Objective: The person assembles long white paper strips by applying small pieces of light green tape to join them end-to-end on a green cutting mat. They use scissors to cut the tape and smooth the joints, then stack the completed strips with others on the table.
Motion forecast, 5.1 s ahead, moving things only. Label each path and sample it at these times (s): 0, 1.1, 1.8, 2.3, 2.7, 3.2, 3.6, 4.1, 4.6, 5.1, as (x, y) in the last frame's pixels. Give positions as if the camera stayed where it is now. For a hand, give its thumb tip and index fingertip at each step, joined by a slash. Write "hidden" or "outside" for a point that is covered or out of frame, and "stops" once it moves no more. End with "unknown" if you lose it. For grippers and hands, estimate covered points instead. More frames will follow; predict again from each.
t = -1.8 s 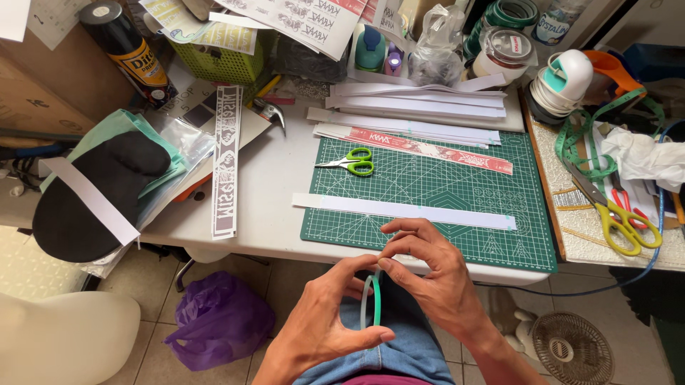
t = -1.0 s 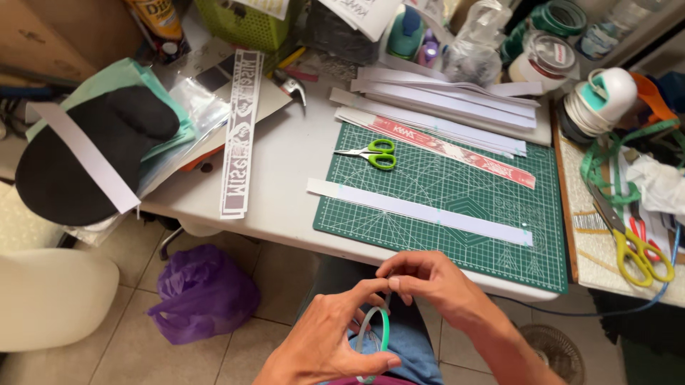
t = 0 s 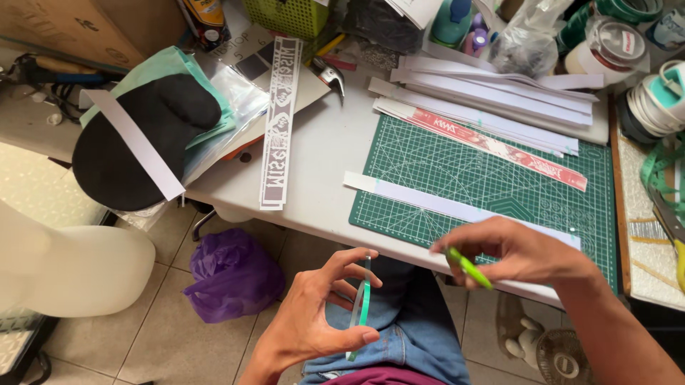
light green tape roll: (361, 314) (376, 325) (376, 325) (368, 307) (350, 258) (380, 198) (401, 156) stops
small green-handled scissors: (462, 264) (440, 295) (440, 295) (464, 258) (443, 165) (454, 161) (459, 158) stops
left hand: (374, 340)/(372, 250) (390, 360)/(395, 264) (392, 358)/(395, 262) (388, 335)/(374, 237) (377, 280)/(342, 200) (406, 187)/(413, 118) (417, 185)/(407, 127) (422, 210)/(408, 151) (380, 185)/(376, 162) (388, 196)/(385, 194)
right hand: (464, 287)/(434, 251) (456, 338)/(418, 289) (453, 335)/(419, 289) (447, 272)/(428, 245) (451, 174)/(456, 167) (461, 170)/(468, 167) (457, 168)/(460, 160) (425, 169)/(431, 164) (418, 179)/(434, 170) (405, 197)/(417, 184)

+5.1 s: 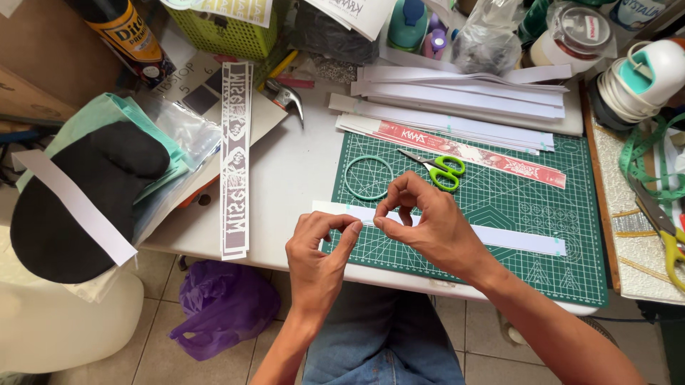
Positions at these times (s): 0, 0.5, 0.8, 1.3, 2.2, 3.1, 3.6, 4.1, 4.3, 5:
left hand: (359, 224)/(356, 221) (329, 272)/(341, 253) (329, 265)/(347, 246) (323, 264)/(347, 247) (315, 264)/(333, 241) (337, 222)/(332, 218) stops
right hand: (377, 223)/(389, 207) (361, 212)/(356, 194) (353, 216)/(347, 199) (352, 218)/(349, 203) (346, 223)/(346, 209) (349, 228)/(351, 224) (351, 228)/(356, 226) (353, 227)/(352, 222) (353, 229)/(355, 226) (384, 229)/(373, 214)

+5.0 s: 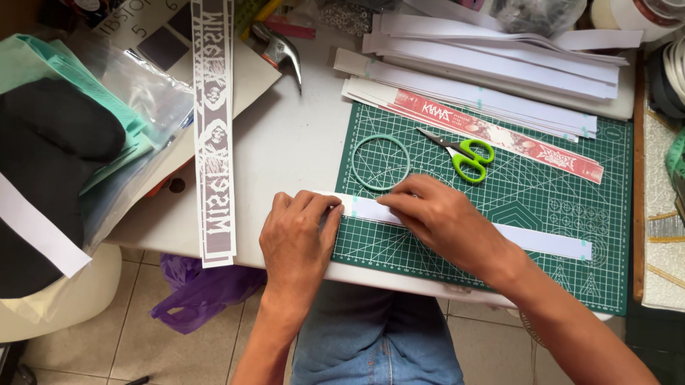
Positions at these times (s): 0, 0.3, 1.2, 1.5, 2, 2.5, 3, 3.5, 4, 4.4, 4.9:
left hand: (339, 208)/(334, 204) (336, 211)/(333, 202) (339, 225)/(340, 208) (339, 226)/(341, 209) (339, 227)/(341, 210) (358, 257)/(348, 235) (373, 257)/(342, 215) (373, 256)/(342, 216) (379, 259)/(343, 215) stops
right hand: (394, 219)/(383, 202) (407, 244)/(385, 213) (392, 248)/(364, 211) (393, 245)/(365, 211) (393, 245)/(361, 211) (385, 242)/(357, 211) (390, 241)/(358, 209) (390, 235)/(357, 211) (356, 213)/(355, 204) (358, 214)/(358, 207) (357, 214)/(363, 210)

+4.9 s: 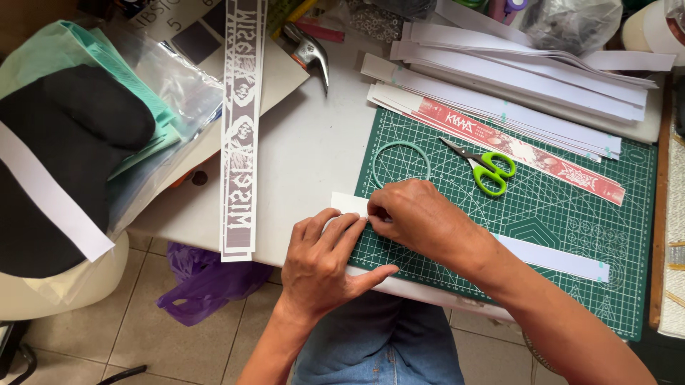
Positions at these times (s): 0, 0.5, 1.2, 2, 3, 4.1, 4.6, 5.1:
long white paper strip: (469, 236) (469, 236) (469, 236) (458, 236) (485, 241) (481, 173) (459, 239) (451, 241)
left hand: (394, 268)/(358, 221) (392, 266)/(357, 220) (365, 256)/(345, 218) (300, 206)/(293, 180) (352, 196)/(341, 167) (401, 134)/(419, 92) (314, 210)/(334, 204) (295, 217)/(321, 204)
right hand: (373, 220)/(380, 216) (374, 217)/(382, 217) (387, 255)/(388, 241) (606, 309)/(595, 301) (603, 299)/(593, 292) (585, 239)/(581, 227) (557, 269)/(546, 259) (545, 286)/(525, 265)

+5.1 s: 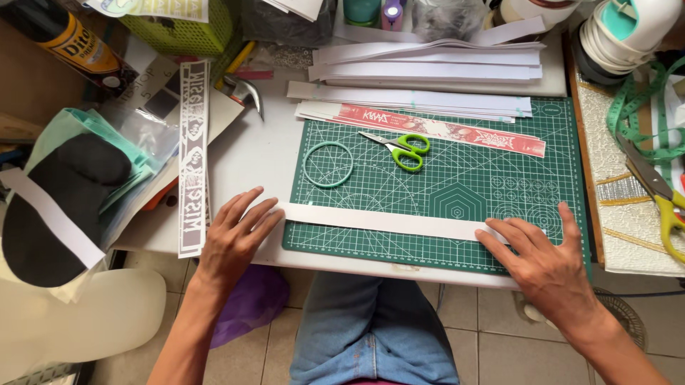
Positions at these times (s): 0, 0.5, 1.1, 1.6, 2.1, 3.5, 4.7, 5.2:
long white paper strip: (407, 224) (400, 225) (389, 226) stops
left hand: (261, 223)/(279, 208) (319, 233)/(334, 210) (533, 309)/(513, 246) (545, 324)/(520, 248) (545, 323)/(523, 248) stops
right hand: (504, 249)/(480, 233) (579, 237)/(579, 219) (554, 246)/(542, 221) (553, 248)/(540, 228) (555, 242)/(546, 225) (568, 266)/(551, 238) (541, 278)/(547, 262) (545, 260)/(549, 253)

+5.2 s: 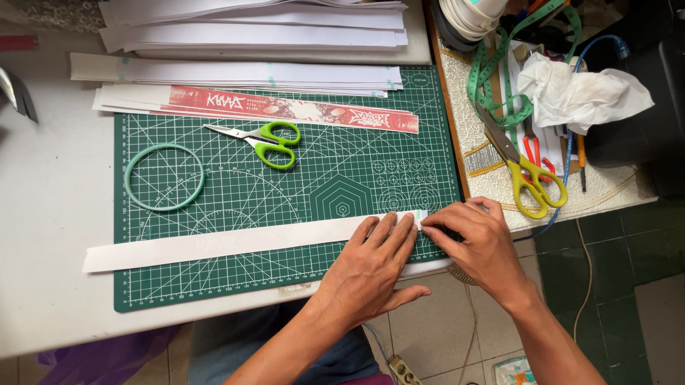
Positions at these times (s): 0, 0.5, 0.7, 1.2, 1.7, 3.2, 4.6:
left hand: (430, 294)/(409, 225) (431, 296)/(408, 226) (431, 296)/(408, 228) (431, 297)/(408, 228) (430, 295)/(408, 223) (429, 279)/(411, 218) (328, 300)/(300, 232)
right hand: (426, 233)/(428, 225) (425, 231)/(426, 225) (424, 228)/(428, 219) (431, 252)/(424, 227) (437, 257)/(428, 228) (446, 246)/(428, 215) (327, 229)/(310, 214)

